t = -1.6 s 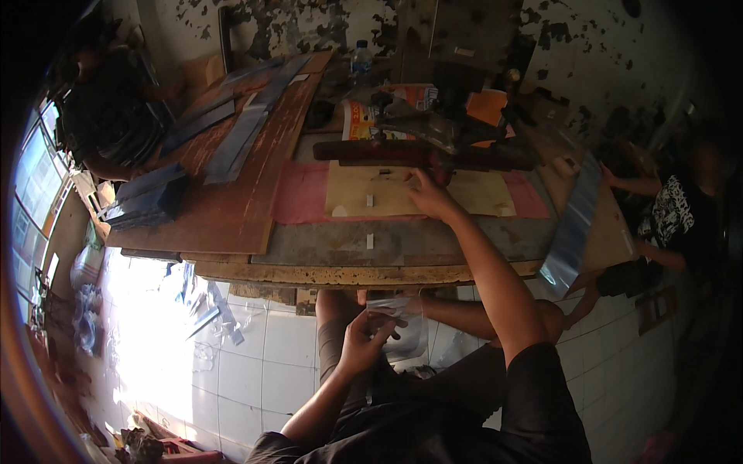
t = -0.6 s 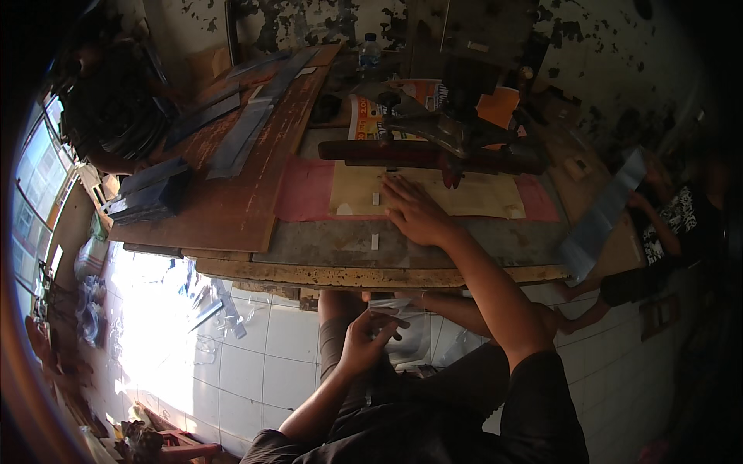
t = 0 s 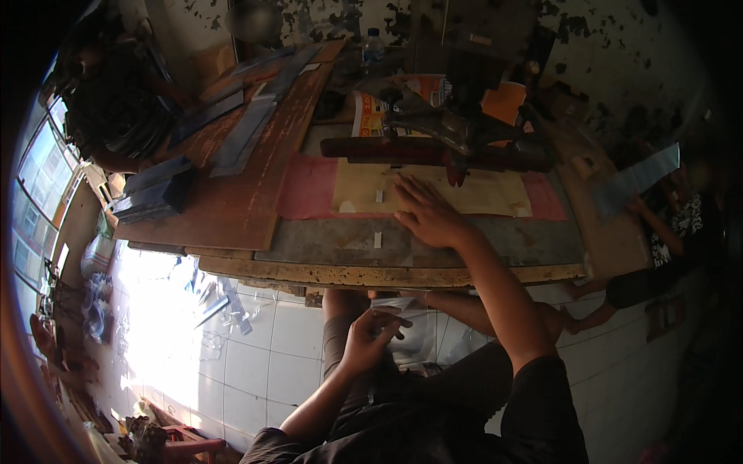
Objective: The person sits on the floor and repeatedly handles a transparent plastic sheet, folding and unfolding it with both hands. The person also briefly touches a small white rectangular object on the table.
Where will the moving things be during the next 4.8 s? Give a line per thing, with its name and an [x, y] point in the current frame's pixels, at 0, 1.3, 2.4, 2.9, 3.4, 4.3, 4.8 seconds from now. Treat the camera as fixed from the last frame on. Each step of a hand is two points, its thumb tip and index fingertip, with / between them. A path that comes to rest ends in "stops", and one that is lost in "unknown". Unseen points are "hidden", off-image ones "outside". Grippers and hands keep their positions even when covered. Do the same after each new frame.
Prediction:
right hand: [398, 215]/[398, 185] [408, 210]/[411, 182] [414, 200]/[411, 184] [407, 217]/[405, 196] [396, 213]/[394, 190] [391, 227]/[399, 195] [398, 225]/[405, 197]

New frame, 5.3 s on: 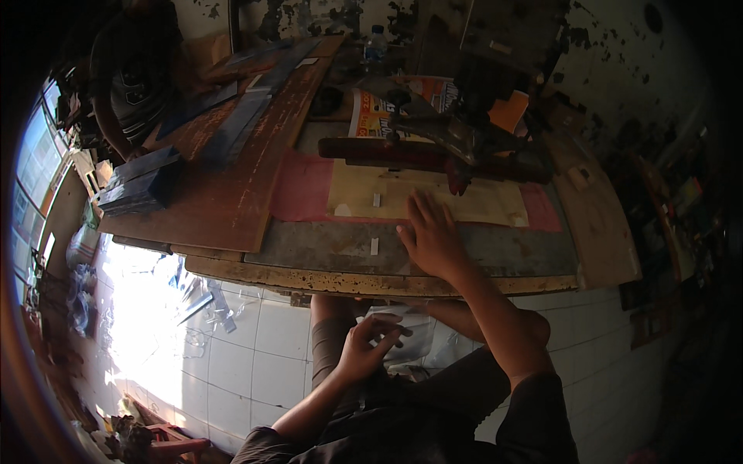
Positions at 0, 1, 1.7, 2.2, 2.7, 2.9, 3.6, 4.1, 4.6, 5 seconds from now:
right hand: [401, 229]/[412, 198] [393, 214]/[406, 184] [393, 214]/[400, 187] [394, 221]/[401, 192] [393, 222]/[400, 195] [392, 222]/[400, 197] [410, 272]/[413, 242] [459, 306]/[478, 291] [455, 303]/[479, 291] [454, 301]/[480, 290]

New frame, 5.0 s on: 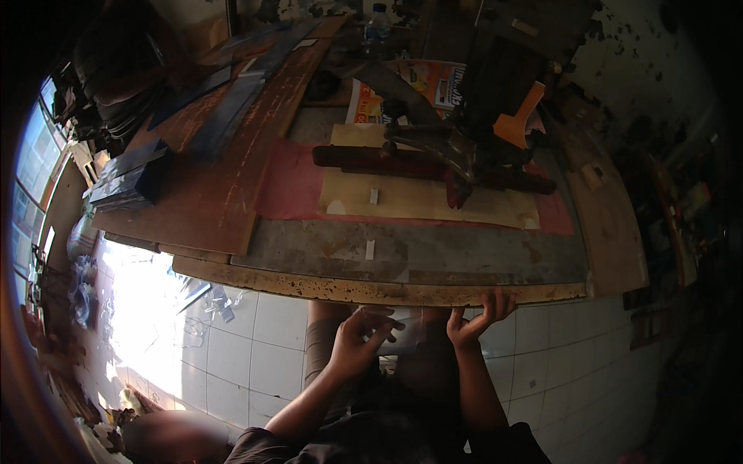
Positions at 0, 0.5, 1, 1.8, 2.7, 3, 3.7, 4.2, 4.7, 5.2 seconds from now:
transparent plastic sheet: [397, 328] [398, 329] [399, 330] [410, 338] [417, 332] [418, 334] [431, 340] [428, 331] [436, 343] [425, 335]
small piece of clear tape: hidden hidden hidden hidden [472, 230] [460, 238] [469, 246] [480, 239] [484, 235] [482, 231]
left hand: [388, 327]/[389, 314] [389, 327]/[388, 316] [390, 328]/[390, 316] [402, 343]/[405, 334] [414, 332]/[418, 327] [410, 332]/[414, 327] [417, 357]/[420, 348] [421, 341]/[419, 335] [430, 348]/[431, 347] [420, 345]/[421, 344]
right hand: [455, 304]/[484, 295] [455, 304]/[485, 295] [455, 305]/[486, 295] [469, 300]/[456, 284] [478, 265]/[489, 223] [472, 271]/[479, 234] [477, 261]/[480, 248] [489, 254]/[491, 238] [497, 261]/[504, 229] [494, 262]/[503, 225]

